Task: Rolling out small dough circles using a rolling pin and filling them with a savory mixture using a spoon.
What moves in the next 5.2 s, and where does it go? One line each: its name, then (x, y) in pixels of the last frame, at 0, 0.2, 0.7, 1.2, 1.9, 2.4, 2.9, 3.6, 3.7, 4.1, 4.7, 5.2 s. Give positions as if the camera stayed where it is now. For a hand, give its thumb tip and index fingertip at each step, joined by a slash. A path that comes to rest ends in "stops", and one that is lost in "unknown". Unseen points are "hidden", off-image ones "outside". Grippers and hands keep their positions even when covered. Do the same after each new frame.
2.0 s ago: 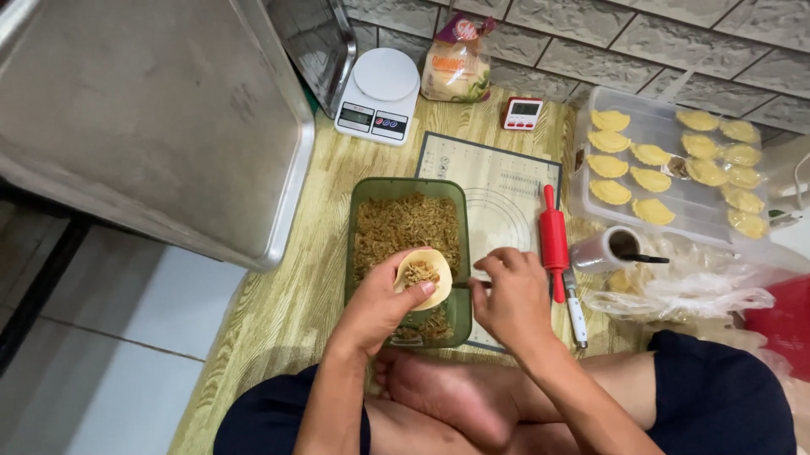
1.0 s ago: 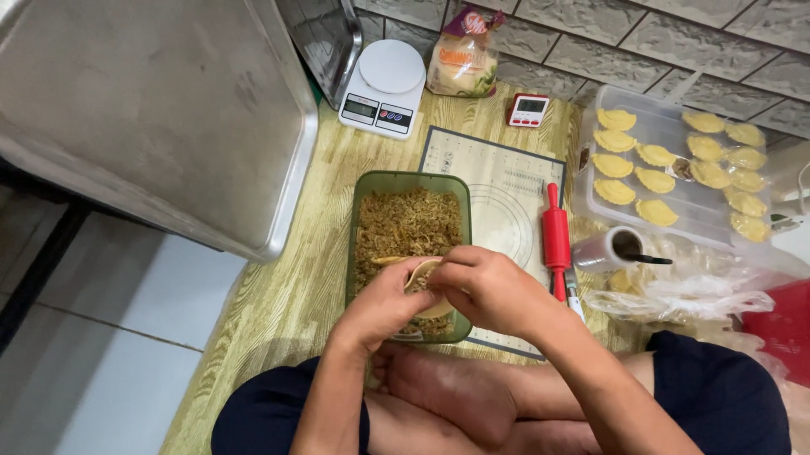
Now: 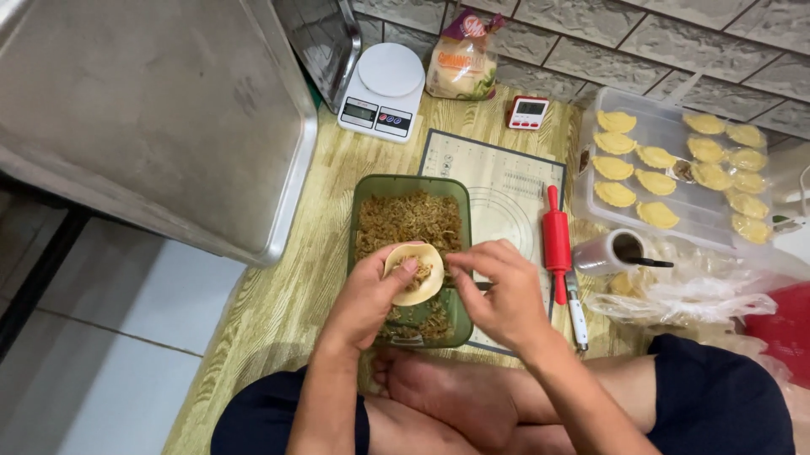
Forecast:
round yellow dough wrapper with filling: (414, 274) (417, 274) (420, 273) (424, 279) (426, 286) (431, 292) (431, 286) (433, 297) (434, 299) (433, 295) (445, 280) (455, 278)
left hand: (410, 266)/(415, 246) (418, 266)/(423, 247) (425, 269)/(423, 242) (429, 299)/(440, 254) (442, 313)/(447, 264) (423, 279)/(441, 264) (435, 306)/(447, 261) (442, 328)/(458, 274) (444, 334)/(458, 280) (442, 330)/(460, 282) (445, 300)/(456, 256) (453, 287)/(460, 251)
right hand: (457, 268)/(446, 263) (437, 276)/(434, 263) (462, 283)/(452, 241) (450, 293)/(431, 260) (447, 290)/(431, 274) (439, 294)/(430, 279) (452, 306)/(444, 280) (459, 303)/(442, 280) (443, 311)/(435, 287) (441, 310)/(433, 284) (478, 284)/(474, 266) (477, 303)/(477, 275)

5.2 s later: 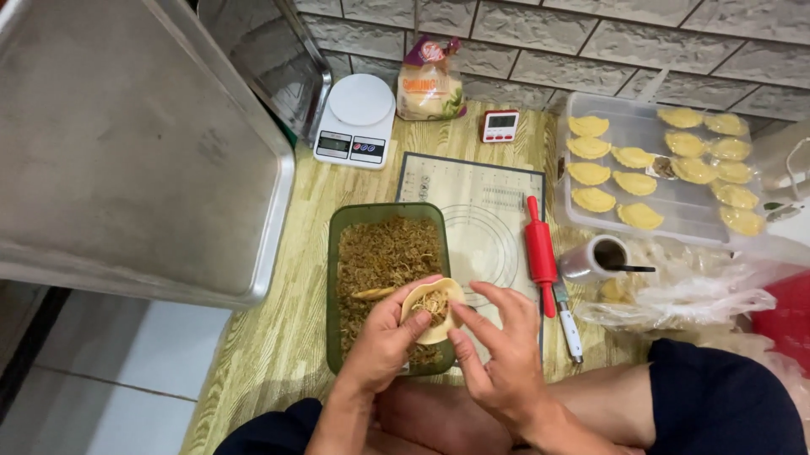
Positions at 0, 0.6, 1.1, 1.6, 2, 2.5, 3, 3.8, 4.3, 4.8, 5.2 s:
round yellow dough wrapper with filling: (432, 310) (433, 324) (434, 323) (436, 331) (438, 334) (440, 334) (434, 326) (441, 338) (426, 324) (384, 298) (389, 303)
metal spoon: (461, 308) (461, 308) (461, 308) (461, 308) (461, 308) (461, 308) (461, 308) (461, 308) (461, 308) (450, 308) (439, 315)
left hand: (431, 318)/(437, 278) (436, 339)/(450, 293) (432, 326)/(445, 290) (427, 325)/(449, 299) (427, 321)/(451, 299) (429, 319)/(453, 303) (418, 309)/(445, 295) (431, 337)/(454, 307) (423, 323)/(439, 293) (391, 301)/(382, 265) (394, 301)/(392, 269)
right hand: (454, 335)/(451, 306) (441, 348)/(433, 310) (446, 346)/(442, 309) (449, 345)/(443, 310) (451, 349)/(436, 313) (441, 346)/(438, 327) (435, 358)/(431, 318) (457, 350)/(446, 322) (477, 318)/(464, 294) (459, 323)/(464, 301) (448, 318)/(441, 317)

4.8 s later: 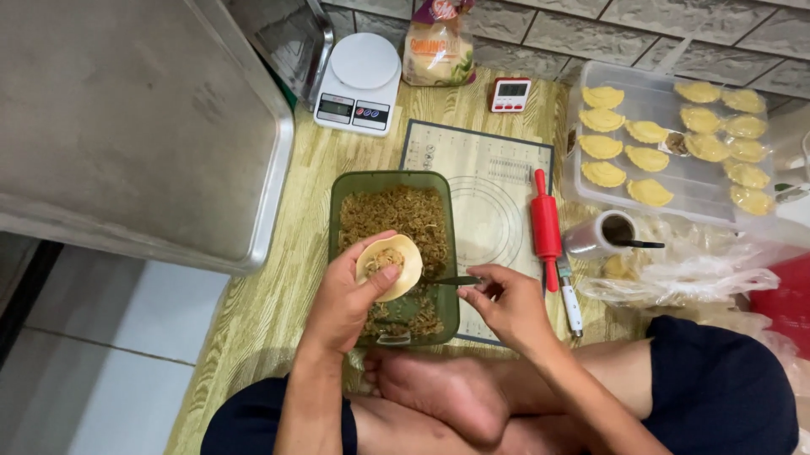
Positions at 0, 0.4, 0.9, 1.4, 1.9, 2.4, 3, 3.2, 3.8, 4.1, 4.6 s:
round yellow dough wrapper with filling: (390, 267) (395, 271) (397, 273) (392, 269) (421, 286) (415, 282) (387, 272) (388, 270) (409, 280) (434, 299) (443, 318)
metal spoon: (456, 281) (445, 286) (452, 303) (479, 281) (486, 278) (470, 294) (482, 277) (448, 288) (444, 294) hidden hidden
left hand: (397, 269)/(389, 233) (400, 269)/(398, 238) (401, 269)/(402, 240) (376, 246)/(394, 237) (412, 266)/(434, 253) (419, 278)/(429, 256) (387, 267)/(396, 244) (387, 266)/(397, 242) (404, 271)/(418, 254) (432, 290)/(450, 270) (444, 321)/(458, 277)
right hand: (464, 296)/(470, 274) (454, 289)/(447, 288) (456, 298)/(450, 300) (498, 263)/(488, 270) (513, 289)/(506, 278) (488, 311)/(485, 300) (503, 290)/(503, 279) (467, 300)/(455, 292) (463, 313)/(458, 292) (467, 304)/(461, 287) (456, 319)/(446, 300)

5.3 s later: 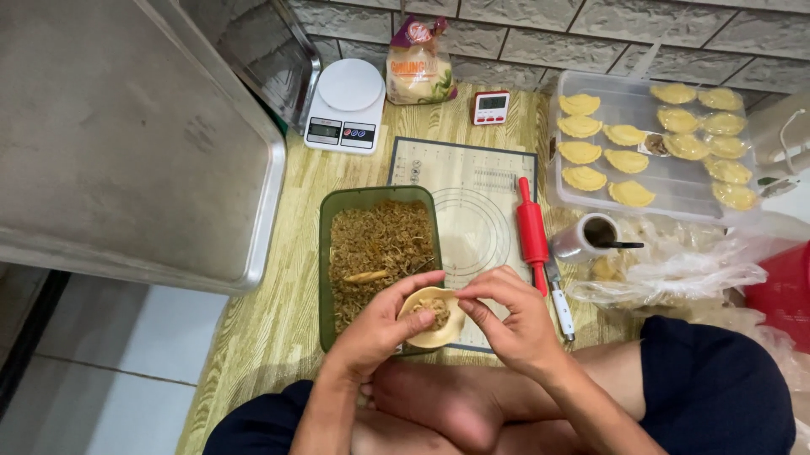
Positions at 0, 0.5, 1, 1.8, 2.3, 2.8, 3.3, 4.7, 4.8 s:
left hand: (432, 321)/(443, 276) (431, 308)/(434, 265) (435, 313)/(438, 265) (425, 312)/(442, 268) (443, 334)/(446, 269) (437, 327)/(445, 269) (406, 286)/(450, 272) (431, 304)/(446, 271) (436, 309)/(447, 274)
right hand: (463, 306)/(457, 298) (450, 316)/(440, 291) (453, 324)/(435, 288) (457, 313)/(445, 294) (459, 325)/(442, 301) (457, 333)/(439, 310) (446, 325)/(431, 313) (459, 305)/(461, 293) (458, 303)/(462, 299)

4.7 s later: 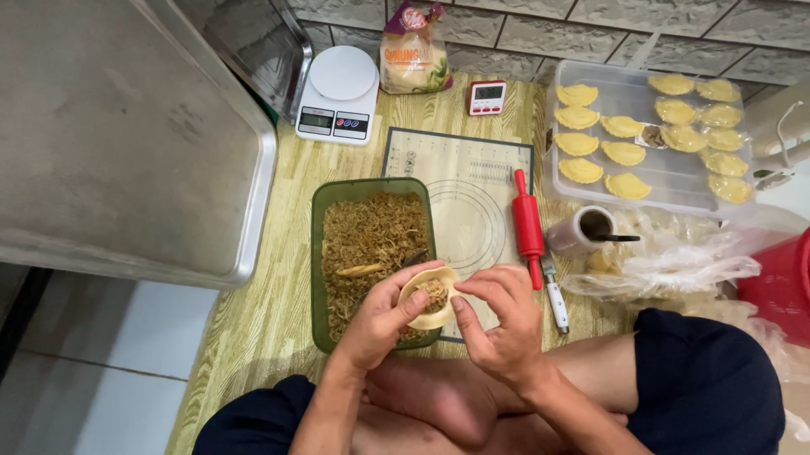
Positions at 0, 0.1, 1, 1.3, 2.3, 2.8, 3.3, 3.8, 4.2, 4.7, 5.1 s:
round yellow dough wrapper with filling: (430, 297) (429, 298) (438, 320) (441, 326) (454, 289) (450, 288) (449, 291) (444, 288) (439, 293) (444, 301) (441, 301)
left hand: (427, 299)/(442, 265) (432, 304)/(443, 269) (442, 324)/(432, 255) (447, 326)/(436, 256) (452, 316)/(445, 266) (453, 315)/(444, 263) (456, 313)/(445, 271) (451, 310)/(440, 267) (449, 314)/(441, 274) (451, 320)/(445, 283) (453, 321)/(446, 280)
right hand: (456, 300)/(458, 288) (455, 297)/(459, 294) (449, 347)/(447, 257) (445, 345)/(444, 260) (450, 315)/(474, 243) (454, 309)/(470, 248) (450, 308)/(463, 257) (454, 302)/(458, 271) (465, 301)/(460, 277) (475, 285)/(465, 268) (471, 294)/(451, 298)

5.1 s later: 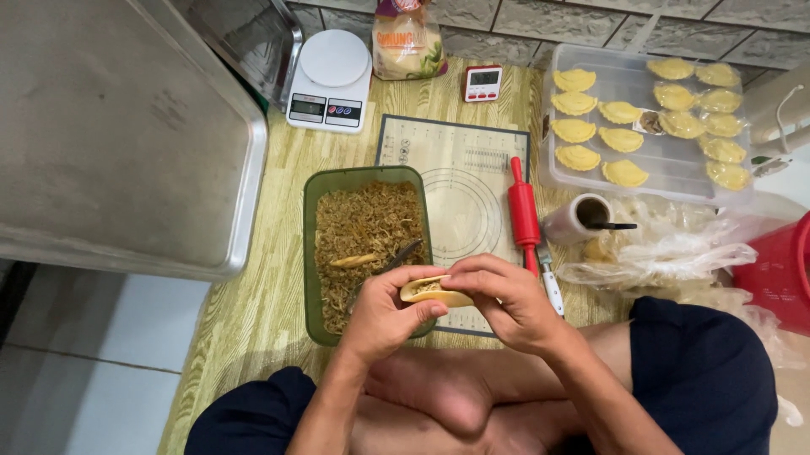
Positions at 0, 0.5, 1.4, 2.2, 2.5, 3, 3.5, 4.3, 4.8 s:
left hand: (448, 312)/(441, 271) (448, 314)/(439, 274) (448, 309)/(443, 277) (449, 303)/(439, 265) (447, 304)/(433, 267) (448, 301)/(430, 268) (449, 306)/(431, 274) (454, 313)/(437, 282) (469, 331)/(440, 255)
right hand: (465, 285)/(446, 289) (469, 305)/(444, 293) (450, 303)/(451, 272) (453, 295)/(460, 248) (459, 293)/(462, 254) (460, 297)/(469, 258) (461, 295)/(465, 273) (454, 293)/(454, 289) (461, 309)/(455, 277)

